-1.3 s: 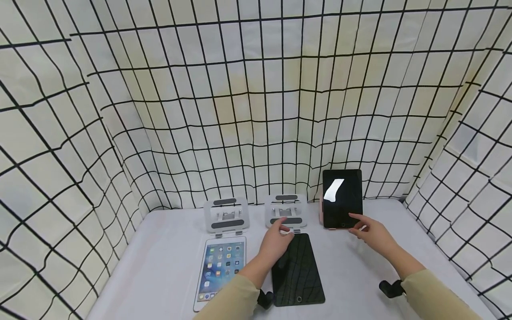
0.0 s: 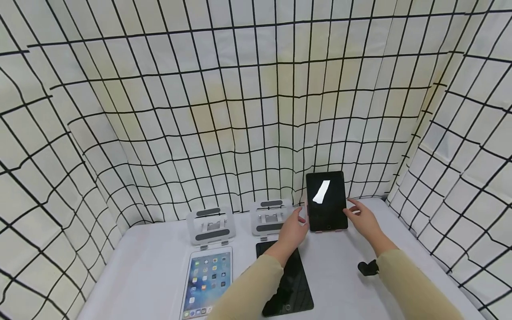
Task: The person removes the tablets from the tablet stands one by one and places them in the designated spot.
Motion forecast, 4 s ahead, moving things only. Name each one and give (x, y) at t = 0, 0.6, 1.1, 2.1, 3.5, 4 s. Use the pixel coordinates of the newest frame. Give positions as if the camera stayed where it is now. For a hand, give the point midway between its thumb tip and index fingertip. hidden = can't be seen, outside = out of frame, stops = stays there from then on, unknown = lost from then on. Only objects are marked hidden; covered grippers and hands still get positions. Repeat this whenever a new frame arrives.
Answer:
left hand: (294, 213) (297, 206) (298, 203) (301, 201) (298, 199) (294, 197)

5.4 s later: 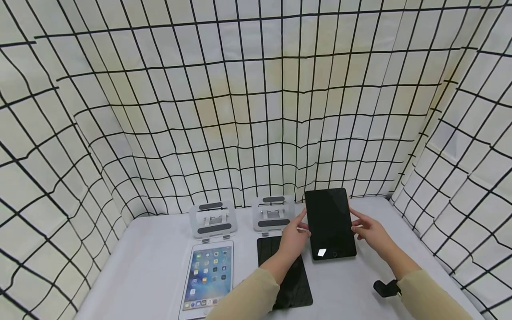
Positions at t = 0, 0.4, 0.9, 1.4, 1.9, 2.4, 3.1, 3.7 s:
larger black tablet: (330, 223) (332, 236) (340, 251) (348, 264) stops
left hand: (298, 219) (298, 232) (304, 245) (311, 257) (315, 260) stops
right hand: (339, 217) (341, 229) (348, 242) (356, 254) (359, 257) stops

